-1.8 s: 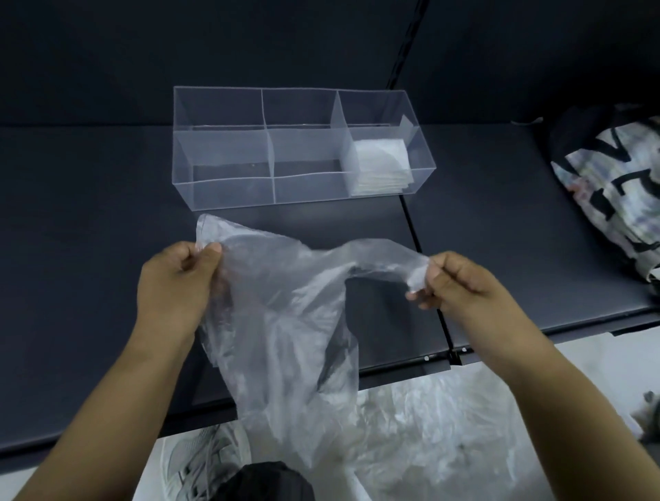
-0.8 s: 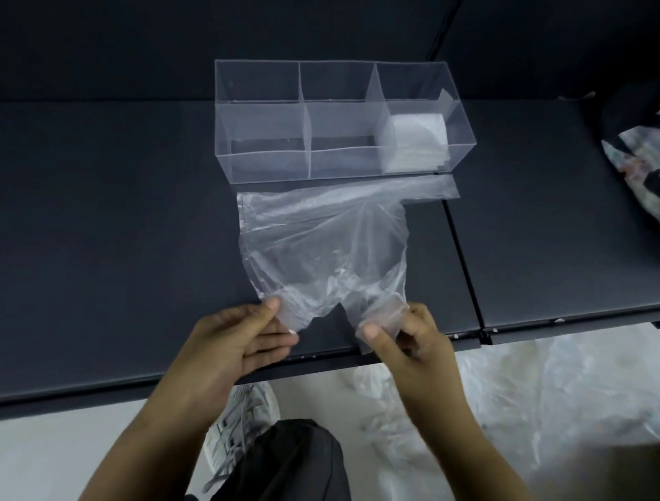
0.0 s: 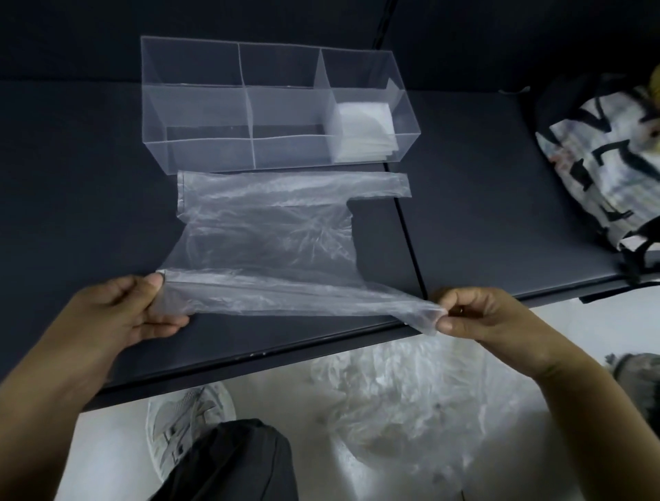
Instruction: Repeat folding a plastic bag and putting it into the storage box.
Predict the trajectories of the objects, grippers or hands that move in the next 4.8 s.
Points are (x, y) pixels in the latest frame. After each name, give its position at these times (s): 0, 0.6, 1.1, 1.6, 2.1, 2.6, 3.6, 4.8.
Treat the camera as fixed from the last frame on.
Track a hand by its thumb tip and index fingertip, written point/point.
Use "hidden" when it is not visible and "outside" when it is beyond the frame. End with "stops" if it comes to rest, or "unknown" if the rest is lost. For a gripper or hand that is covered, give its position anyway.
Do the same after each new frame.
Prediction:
translucent plastic bag: (276, 246) (272, 249) (277, 262) (276, 262) (279, 273) (251, 275) (255, 241) (250, 232)
left hand: (155, 272)/(167, 282) (161, 300)/(174, 309) (199, 324)/(188, 327) (243, 293)/(223, 244) (232, 387)/(228, 314) (186, 359)/(201, 352) (201, 252)/(193, 219) (282, 303)/(258, 241)
right hand: (435, 324)/(433, 326) (426, 295)/(428, 266) (438, 287)/(444, 277) (242, 276)/(256, 233) (355, 312)/(377, 261) (319, 331)/(315, 328) (372, 197)/(382, 200) (318, 266)/(323, 265)

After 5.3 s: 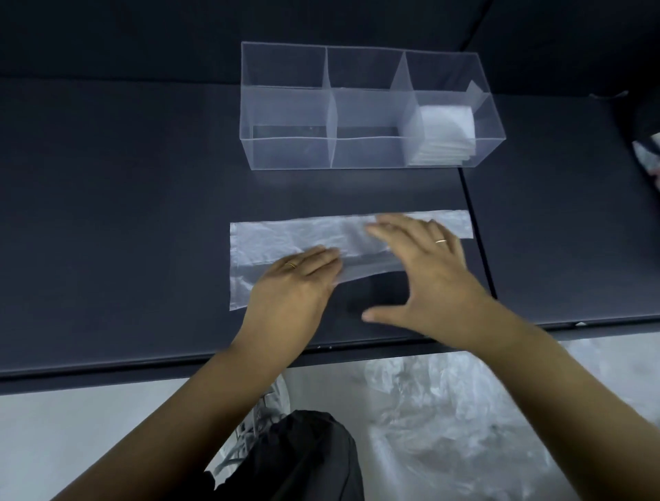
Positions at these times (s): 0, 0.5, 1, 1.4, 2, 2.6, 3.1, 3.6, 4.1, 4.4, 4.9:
translucent plastic bag: (335, 242) (334, 241) (340, 239) (345, 237) (363, 277) (335, 245) (341, 257) (345, 254) (351, 245) (354, 242) (340, 249)
left hand: (325, 283)/(334, 266) (221, 234)/(228, 236) (370, 293)/(346, 244) (369, 293)/(347, 247) (428, 319)/(445, 283) (320, 210)/(326, 214) (335, 238)/(334, 213) (359, 295)/(371, 270) (334, 220)/(346, 209) (349, 247)/(347, 236) (353, 262)/(311, 211)
right hand: (359, 314)/(358, 234) (387, 227)/(395, 247) (401, 220)/(404, 217) (442, 230)/(448, 231) (468, 312)/(460, 309) (371, 272)/(370, 263) (368, 271)/(374, 263) (394, 279)/(391, 256) (360, 252)/(369, 261) (353, 243)/(362, 253) (354, 258)/(360, 264)

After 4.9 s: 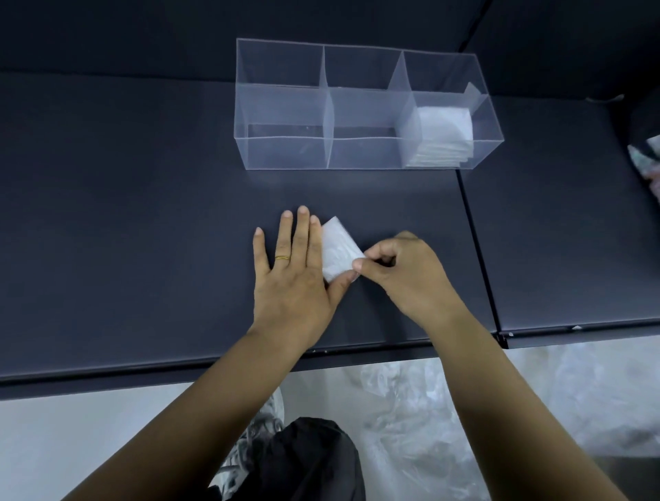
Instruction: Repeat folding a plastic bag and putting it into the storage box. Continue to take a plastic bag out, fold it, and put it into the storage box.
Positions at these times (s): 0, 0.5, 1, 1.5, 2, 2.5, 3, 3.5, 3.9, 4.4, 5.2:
translucent plastic bag: (336, 251) (336, 252) (334, 264) (405, 244) (441, 126) (434, 121) (444, 125) stops
translucent plastic bag: hidden hidden hidden hidden hidden hidden hidden (481, 437) outside hidden (502, 278)
left hand: (350, 264)/(308, 212) (353, 268)/(296, 211) (355, 273)/(299, 202) (383, 245)/(385, 219) (365, 297)/(365, 266) (366, 294)/(365, 267) (369, 289)/(363, 256) (372, 288)/(367, 245) outside unknown
right hand: (351, 260)/(357, 266) (376, 247)/(379, 251) (347, 265)/(354, 245) (428, 235)/(449, 254) (456, 125)/(473, 120) (420, 126)/(419, 142) (534, 317)/(511, 318) (504, 428)/(525, 446) outside unknown

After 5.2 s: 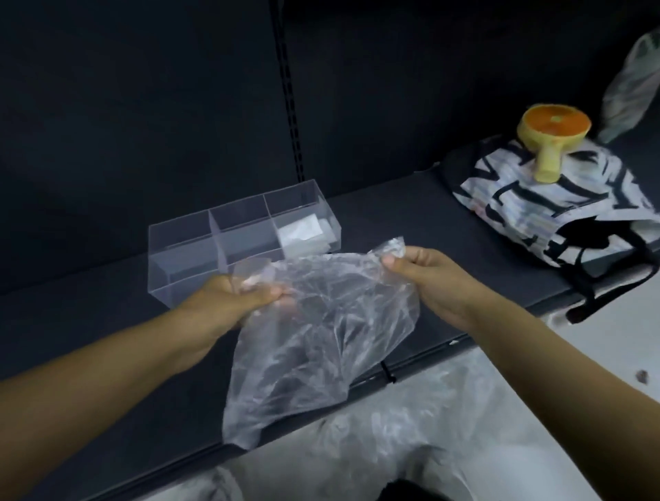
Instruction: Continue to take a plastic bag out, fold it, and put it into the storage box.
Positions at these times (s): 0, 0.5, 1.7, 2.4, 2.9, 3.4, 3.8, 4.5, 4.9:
translucent plastic bag: (320, 331) (307, 368) (289, 339) (278, 329) (295, 327) (302, 330) (304, 333) (296, 341) (276, 337)
left hand: (285, 291)/(290, 295) (332, 277)/(333, 276) (220, 296)/(222, 297) (247, 364)/(244, 341) (259, 379)/(242, 348) (271, 392)/(240, 356) (276, 358)/(257, 315) (270, 436)/(283, 412) (225, 371)/(235, 362)
right hand: (382, 259)/(376, 275) (331, 277)/(336, 298) (390, 255)/(387, 258) (332, 394)/(330, 374) (404, 328)/(417, 338) (438, 324)/(437, 319) (273, 342)/(270, 306) (300, 450)/(294, 385) (356, 367)/(360, 376)

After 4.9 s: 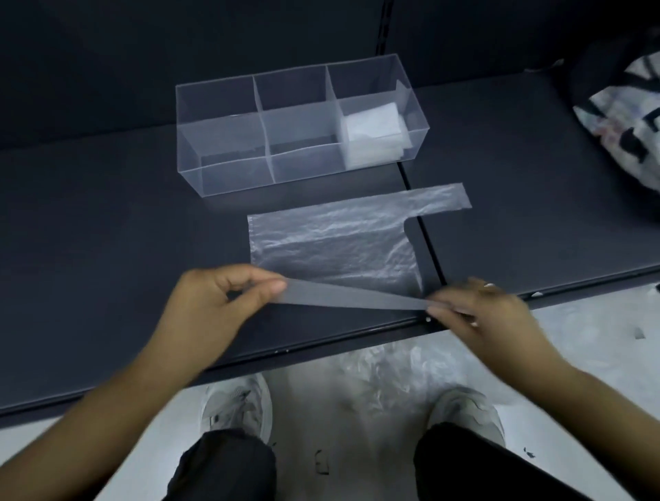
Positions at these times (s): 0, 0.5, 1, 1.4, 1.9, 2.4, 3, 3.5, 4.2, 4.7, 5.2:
translucent plastic bag: (340, 253) (335, 240) (337, 235) (340, 237) (338, 242) (343, 236) (349, 236) (350, 233) (362, 230) (361, 230) (381, 259)
left hand: (282, 284)/(292, 275) (261, 212)/(261, 218) (280, 215)/(284, 201) (328, 269)/(309, 217) (286, 284)/(255, 223) (326, 287)/(323, 250) (291, 260)/(297, 257) (331, 263)/(319, 227) (337, 284)/(317, 227) (339, 282)/(316, 235) (451, 333)/(430, 249)
right hand: (428, 304)/(429, 314) (466, 208)/(467, 217) (448, 202)/(463, 210) (316, 240)/(313, 205) (404, 233)/(413, 191) (409, 257)/(408, 262) (402, 239)/(401, 244) (397, 215)/(400, 227) (407, 257)/(413, 204) (457, 205)/(463, 208) (496, 286)/(486, 272)

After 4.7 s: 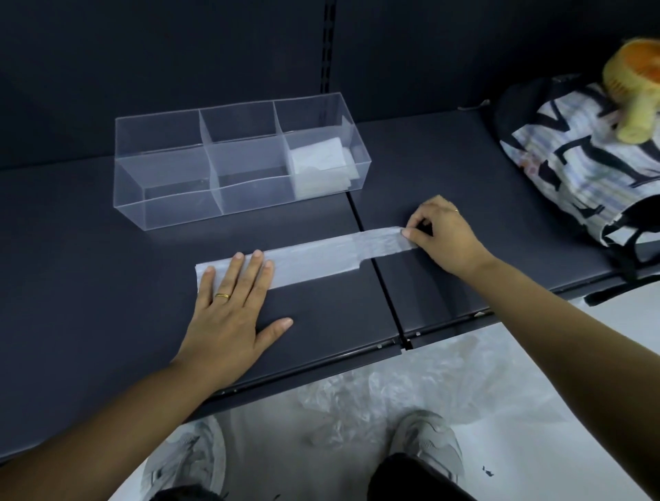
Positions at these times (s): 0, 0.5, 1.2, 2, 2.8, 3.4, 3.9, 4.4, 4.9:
translucent plastic bag: (311, 259) (327, 290) (305, 274) (304, 284) (301, 272) (303, 267) (306, 271) (312, 265) (323, 156)
left hand: (289, 314)/(266, 266) (395, 362)/(373, 278) (288, 251)/(308, 252) (351, 350)/(329, 282) (281, 255)/(298, 257) (308, 287)/(292, 237) (327, 287)/(280, 243) (304, 260)/(298, 253) (299, 309)/(294, 274)
right hand: (404, 232)/(408, 235) (434, 312)/(426, 298) (336, 294)/(329, 285) (340, 289)/(341, 296) (316, 272)/(321, 274) (331, 264)/(327, 273) (324, 273)/(325, 268) (323, 256)/(330, 260) (337, 154)/(344, 151)

